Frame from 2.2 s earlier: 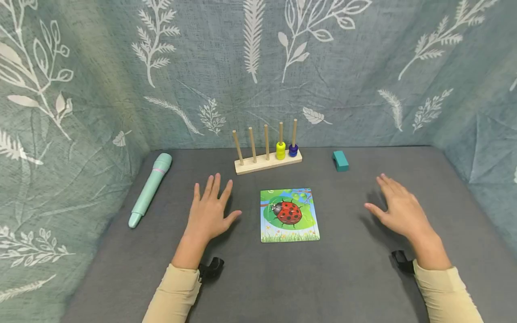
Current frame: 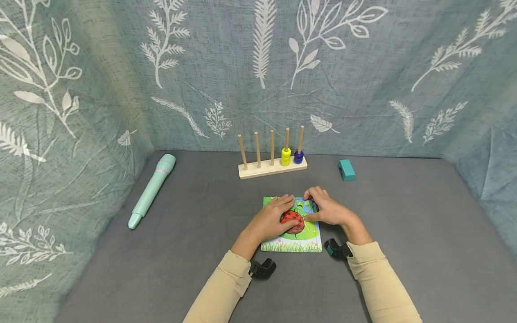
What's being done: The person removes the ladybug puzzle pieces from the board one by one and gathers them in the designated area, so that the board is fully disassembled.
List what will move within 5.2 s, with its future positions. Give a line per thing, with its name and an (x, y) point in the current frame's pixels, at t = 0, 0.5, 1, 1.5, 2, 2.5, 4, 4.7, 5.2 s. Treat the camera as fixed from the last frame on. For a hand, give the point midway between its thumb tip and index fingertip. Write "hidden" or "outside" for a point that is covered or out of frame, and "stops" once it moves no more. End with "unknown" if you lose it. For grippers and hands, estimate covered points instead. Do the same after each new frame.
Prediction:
blue and green corner puzzle piece: (305, 206) (305, 208) (305, 208) (330, 203) (375, 207) (406, 212) stops
left hand: (286, 210) (285, 210) (285, 211) (285, 212) (284, 211) (284, 212) (272, 208) stops
right hand: (293, 208) (295, 207) (296, 206) (320, 201) (362, 204) (393, 209) (355, 196) (288, 201) (281, 206)

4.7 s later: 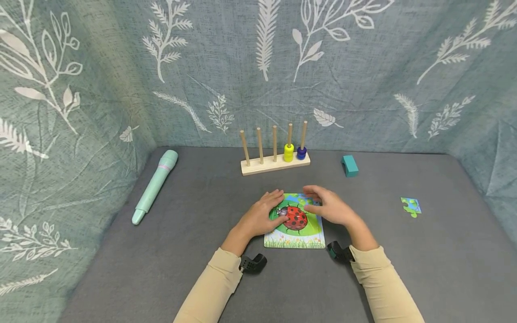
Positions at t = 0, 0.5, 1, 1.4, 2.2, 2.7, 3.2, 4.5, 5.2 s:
blue, green and red edge puzzle piece: (292, 200) (292, 200) (292, 202) (293, 200) (295, 199) (318, 192) (355, 196) (376, 201) (377, 202)
left hand: (275, 204) (276, 205) (276, 204) (275, 204) (275, 205) (275, 206) (275, 205) (275, 205) (263, 207)
right hand: (292, 196) (284, 201) (284, 203) (284, 201) (286, 198) (309, 191) (345, 194) (366, 197) (331, 199)

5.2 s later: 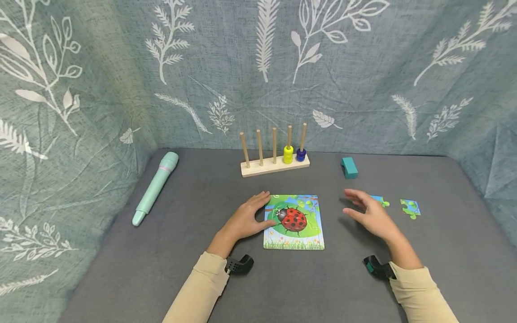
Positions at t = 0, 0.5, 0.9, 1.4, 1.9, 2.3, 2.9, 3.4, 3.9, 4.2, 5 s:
green corner puzzle piece with ladybug head: (276, 203) (276, 203) (276, 203) (274, 202) (276, 204) (276, 203) (277, 202) (294, 195) (334, 195) (347, 197) (347, 199)
right hand: (330, 199) (282, 203) (270, 208) (269, 207) (270, 204) (269, 203) (271, 200) (287, 193) (327, 193) (340, 196) (339, 194)

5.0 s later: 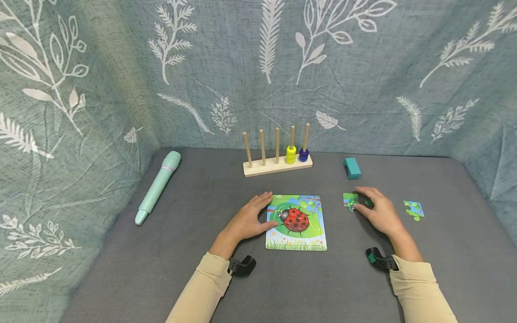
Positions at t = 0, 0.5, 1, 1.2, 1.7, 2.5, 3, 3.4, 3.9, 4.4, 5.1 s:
red and light green edge puzzle piece: (311, 222) (311, 222) (311, 222) (311, 222) (310, 221) (310, 221) (310, 220) (314, 217) (358, 214) (406, 225) (418, 231)
left hand: (265, 208) (265, 209) (281, 220) (287, 225) stops
right hand: (342, 195) (312, 209) (303, 218) (303, 218) (303, 219) (303, 219) (303, 218) (308, 213) (349, 212) (397, 221) (407, 228)

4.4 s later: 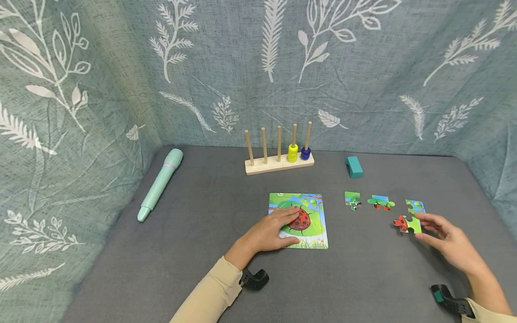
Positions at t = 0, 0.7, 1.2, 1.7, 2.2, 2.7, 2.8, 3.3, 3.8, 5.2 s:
red and light green edge puzzle piece: (408, 224) (421, 231) stops
red black-spotted puzzle piece: (298, 221) (298, 221) (298, 221) (298, 221) (298, 221) (298, 221) (298, 221) (298, 219) (298, 218) (322, 211)
left hand: (288, 224) (288, 224) (289, 224) (288, 225) (280, 221) (276, 221) stops
right hand: (399, 221) (409, 228) (411, 225) (404, 218) (346, 213) (294, 211) (291, 211) (287, 217) (288, 219) (313, 209)

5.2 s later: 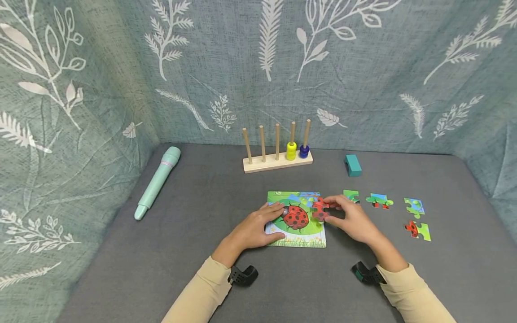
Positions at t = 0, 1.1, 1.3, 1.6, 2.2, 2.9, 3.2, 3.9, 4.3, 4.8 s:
red black-spotted puzzle piece: (320, 211) (385, 222) stops
right hand: (311, 208) (374, 220) (374, 221) (372, 221) (367, 216) (316, 213) (284, 210) (272, 215) stops

